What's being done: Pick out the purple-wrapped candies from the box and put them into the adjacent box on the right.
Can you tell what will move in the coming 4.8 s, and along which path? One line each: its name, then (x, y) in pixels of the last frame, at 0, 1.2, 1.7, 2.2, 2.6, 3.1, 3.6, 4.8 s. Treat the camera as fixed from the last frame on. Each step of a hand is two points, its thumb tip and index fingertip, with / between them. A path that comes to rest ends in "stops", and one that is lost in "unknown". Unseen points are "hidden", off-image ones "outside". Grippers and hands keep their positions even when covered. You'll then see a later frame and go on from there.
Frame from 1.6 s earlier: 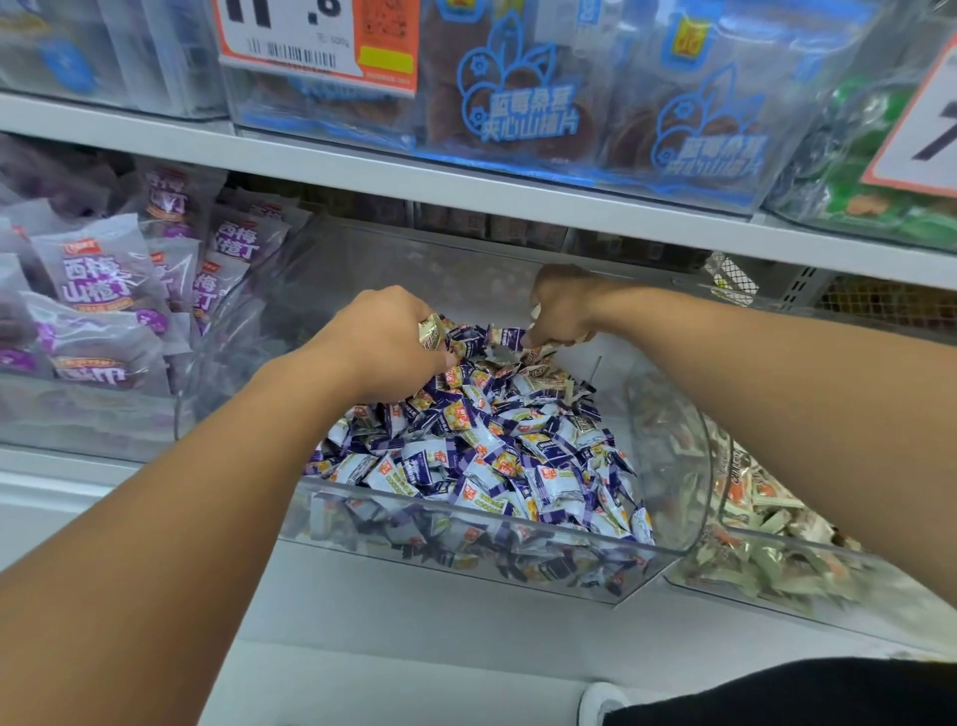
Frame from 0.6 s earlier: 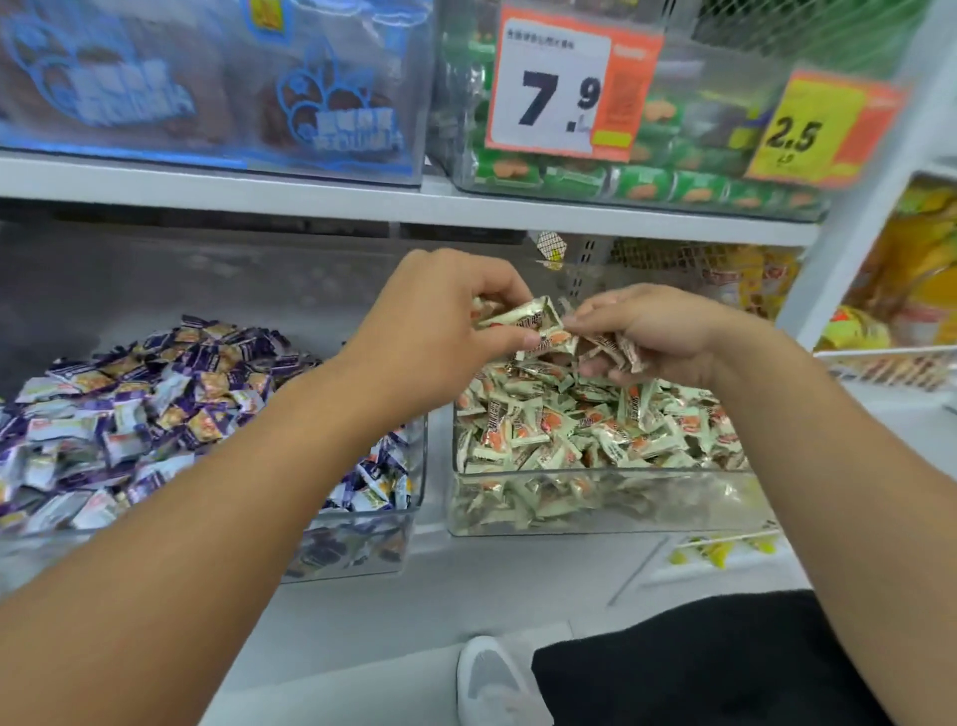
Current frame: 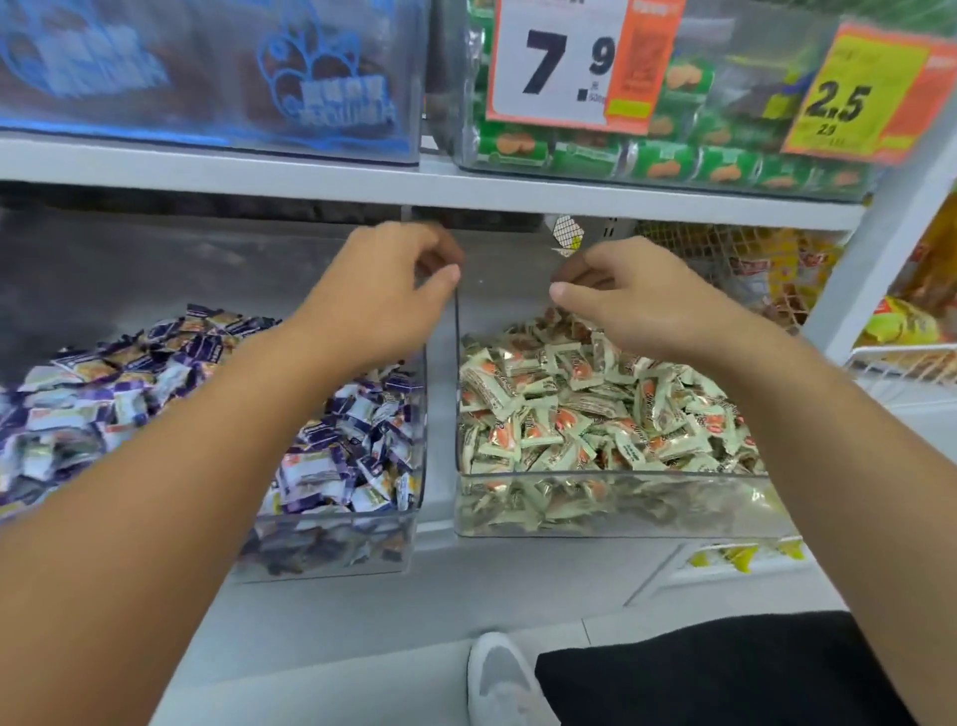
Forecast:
cream-wrapped candy: hidden (191, 332) (199, 361) (230, 362) (231, 359) (234, 362) (230, 358) hidden
cream-wrapped candy: hidden hidden hidden hidden (377, 370) (386, 377) (356, 352) hidden
left hand: (453, 267)/(462, 262) (218, 348)/(160, 359) (212, 372)/(191, 373) (242, 372)/(223, 374) (242, 369)/(230, 370) (247, 372)/(228, 373) (247, 367)/(222, 374) (380, 437)/(375, 431)
right hand: (551, 285)/(553, 294) (253, 332)/(258, 343) (357, 381)/(333, 353) (338, 376)/(357, 376) (359, 368)/(386, 362) (387, 368)/(391, 368) (335, 371)/(339, 365) (401, 327)/(350, 354)

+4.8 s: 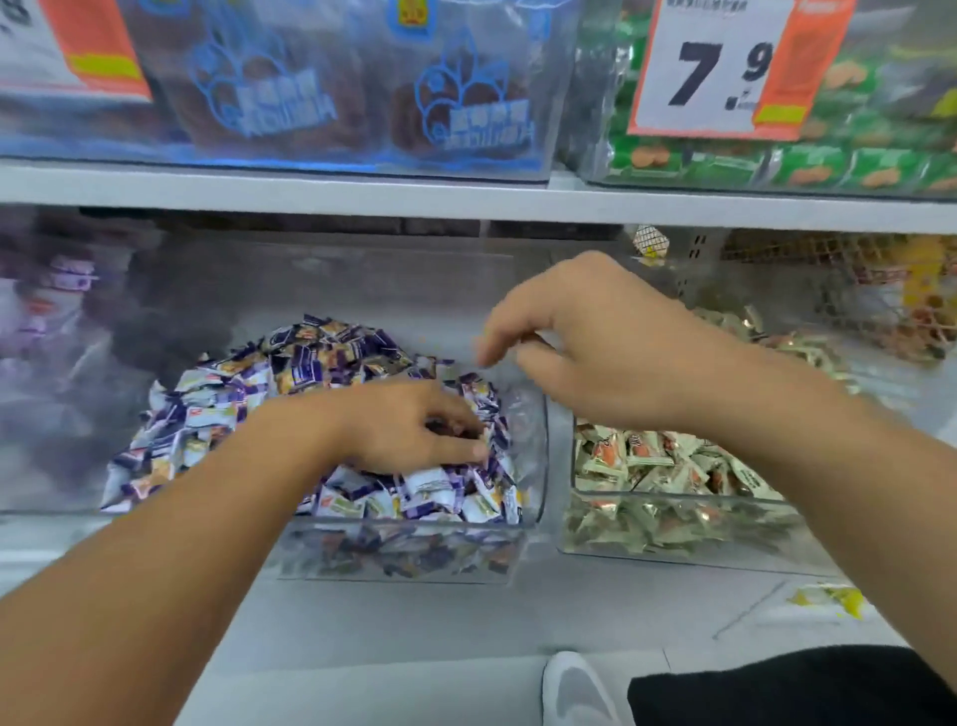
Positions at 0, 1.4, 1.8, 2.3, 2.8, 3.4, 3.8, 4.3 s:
cream-wrapped candy: hidden hidden (412, 365) (367, 378) (297, 332) (306, 400) (307, 397) (308, 348)
left hand: (490, 446)/(478, 439) (355, 389)/(360, 369) (332, 422)/(324, 427) (318, 408)/(307, 425) (312, 337)/(297, 328) (324, 406)/(316, 419) (334, 402)/(298, 414) (328, 358)/(310, 368)
right hand: (529, 340)/(477, 366) (379, 393)/(401, 377) (378, 366)/(388, 389) (364, 387)/(386, 376) (356, 361)/(382, 364) (370, 381)/(384, 378) (372, 420)/(393, 401) (361, 361)/(370, 356)

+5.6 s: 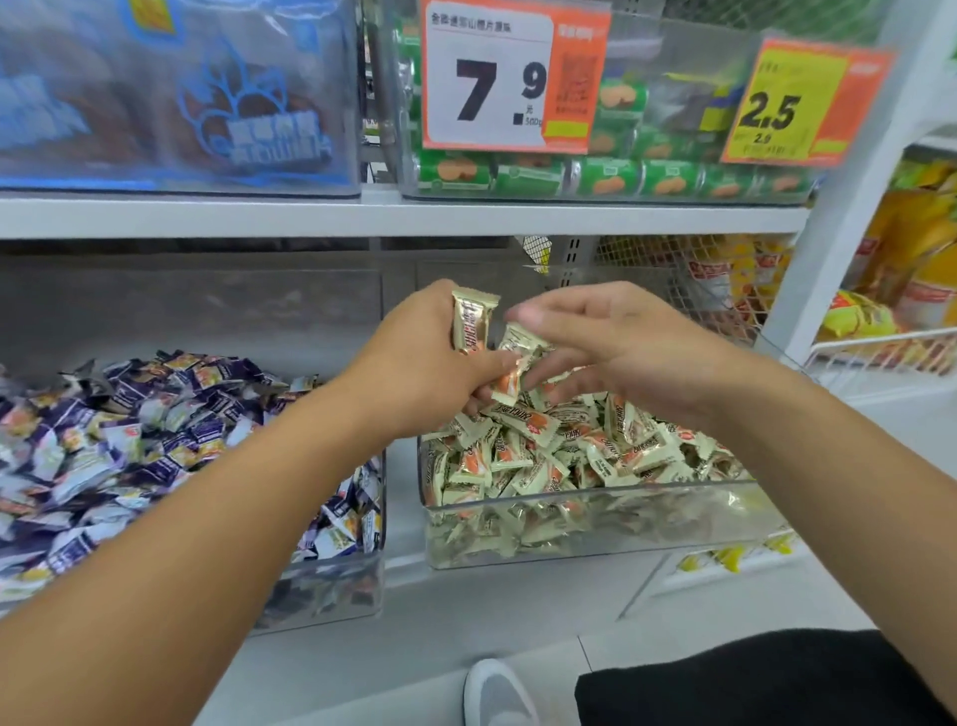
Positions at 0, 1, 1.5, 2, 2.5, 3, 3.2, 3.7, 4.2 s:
cream-wrapped candy: hidden hidden hidden hidden hidden hidden (282, 406) (129, 379) (119, 390)
left hand: (515, 352)/(488, 326) (255, 494)/(274, 479) (140, 468)/(163, 437) (159, 426)/(153, 450) (238, 475)/(176, 511) (205, 466)/(131, 498) (203, 442)/(177, 473) (137, 384)/(122, 406) (123, 393)/(128, 406)
right hand: (519, 332)/(508, 330) (315, 442)/(291, 484) (308, 406)/(314, 402) (278, 446)/(293, 426) (326, 414)/(315, 414) (328, 413)/(325, 411) (272, 400)/(273, 405) (209, 416)/(215, 409) (281, 411)/(282, 388)

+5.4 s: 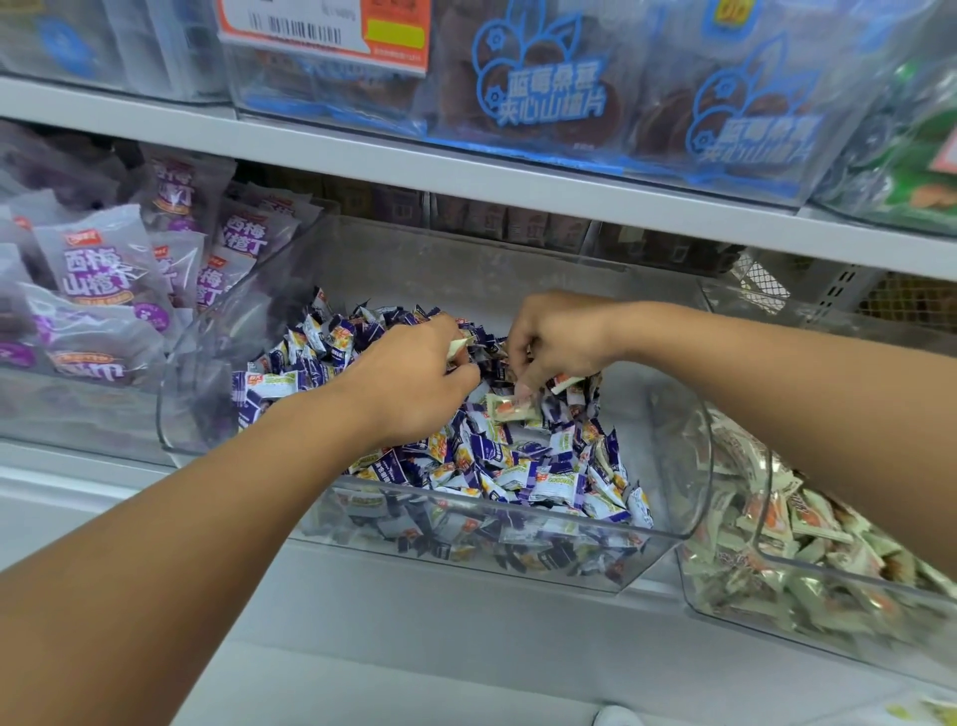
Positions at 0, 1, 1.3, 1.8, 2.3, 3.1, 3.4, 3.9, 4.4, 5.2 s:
cream-wrapped candy: (456, 349) (698, 321) (891, 375) hidden hidden hidden hidden hidden hidden hidden
bunch of cream-wrapped candies: (546, 392) (833, 399) (896, 420) hidden hidden hidden hidden hidden hidden hidden
cream-wrapped candy: hidden hidden hidden hidden (564, 447) hidden hidden (529, 369) (487, 343) (483, 359)
cream-wrapped candy: hidden hidden hidden hidden hidden hidden hidden (563, 486) (563, 486) (542, 334)
left hand: (475, 361)/(463, 366) (722, 330)/(691, 325) (869, 384)/(884, 342) (608, 526)/(619, 470) (481, 409)/(495, 411) (474, 444)/(494, 422) (462, 407)/(488, 395) (545, 396)/(533, 377) (507, 336)/(470, 371) (550, 369)/(520, 370)
right hand: (513, 397)/(525, 386) (766, 342)/(754, 386) (874, 389)/(852, 378) (679, 429)/(629, 455) (592, 375)/(520, 411) (589, 545)/(574, 511) (579, 518)/(584, 467) (547, 360)/(551, 361) (555, 456)/(583, 448) (524, 372)/(532, 352)

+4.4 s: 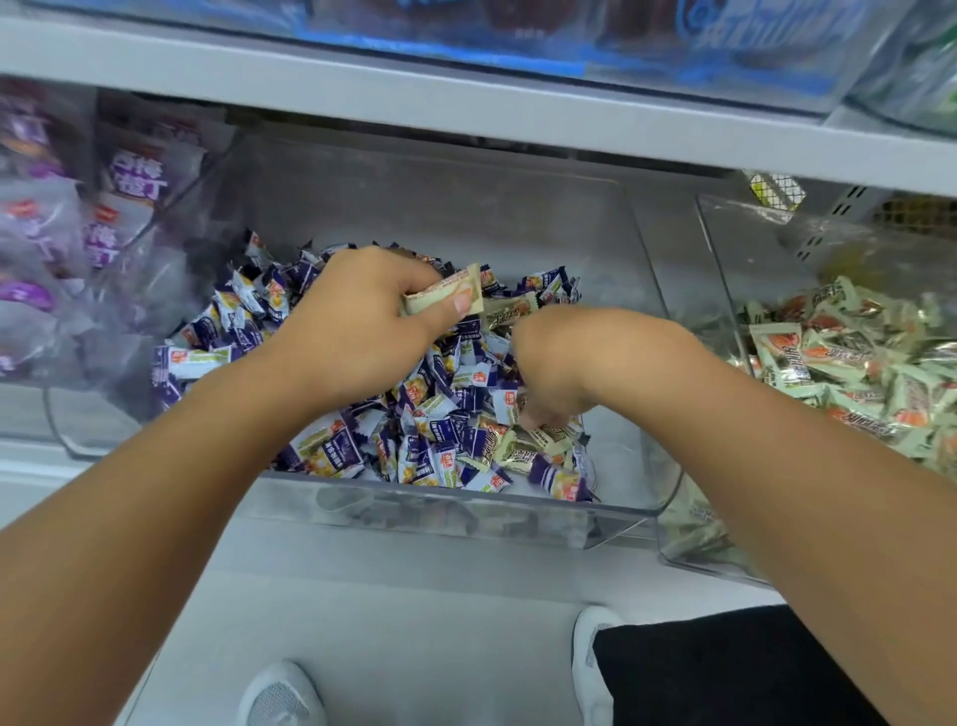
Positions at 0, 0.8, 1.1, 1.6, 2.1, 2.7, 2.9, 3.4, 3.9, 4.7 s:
cream-wrapped candy: (446, 293) (441, 313) (417, 307) hidden hidden hidden hidden hidden hidden hidden
cream-wrapped candy: (526, 452) (497, 293) (443, 297) (418, 327) (429, 366) (487, 402) (468, 396) (416, 376) (432, 319) outside
bunch of cream-wrapped candies: hidden hidden hidden hidden hidden hidden hidden (521, 455) (550, 371) (951, 308)
left hand: (463, 288)/(423, 331) (512, 328)/(482, 327) (466, 316)/(445, 334) (449, 343)/(432, 359) (464, 371)/(469, 398) (499, 459)/(496, 422) (476, 448)/(464, 432) (443, 428)/(426, 417) (460, 332)/(446, 330) (926, 356)/outside
right hand: (527, 413)/(556, 405) (486, 329)/(494, 304) (480, 338)/(495, 339) (529, 412)/(530, 410) (540, 432)/(531, 409) (524, 436)/(513, 423) (558, 395)/(548, 388) (539, 440)/(500, 424) (527, 363)/(521, 345) (943, 306)/(944, 296)

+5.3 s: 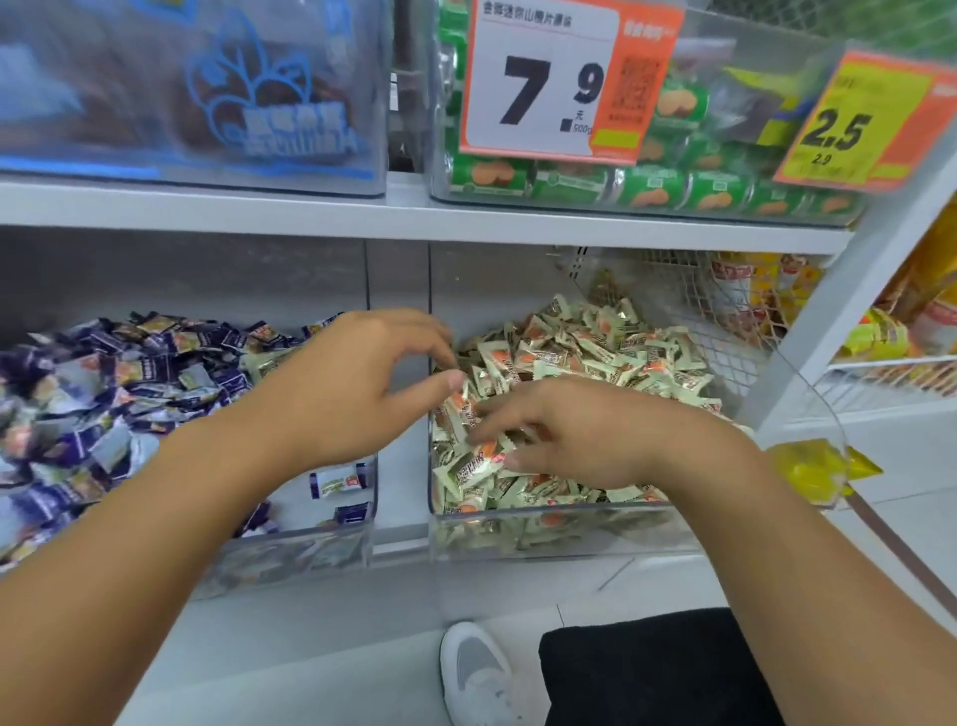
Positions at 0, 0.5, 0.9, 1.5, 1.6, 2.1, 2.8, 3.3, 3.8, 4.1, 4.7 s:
left hand: (467, 374)/(469, 364) (245, 355)/(225, 381) (49, 471)/(9, 506) (31, 475)/(61, 419) (46, 480)/(54, 417) (47, 505)/(121, 423) (117, 527)/(142, 498) outside (132, 501)/(137, 481) (141, 519)/(113, 514) (117, 470)/(67, 492)
right hand: (501, 459)/(458, 437) (434, 343)/(414, 341) (197, 523)/(197, 559) (170, 510)/(100, 564) (237, 501)/(246, 527) (185, 485)/(104, 489) (234, 464)/(245, 466) (110, 564)/(84, 575) (174, 477)/(129, 486) (214, 483)/(248, 473) (222, 470)/(207, 463)

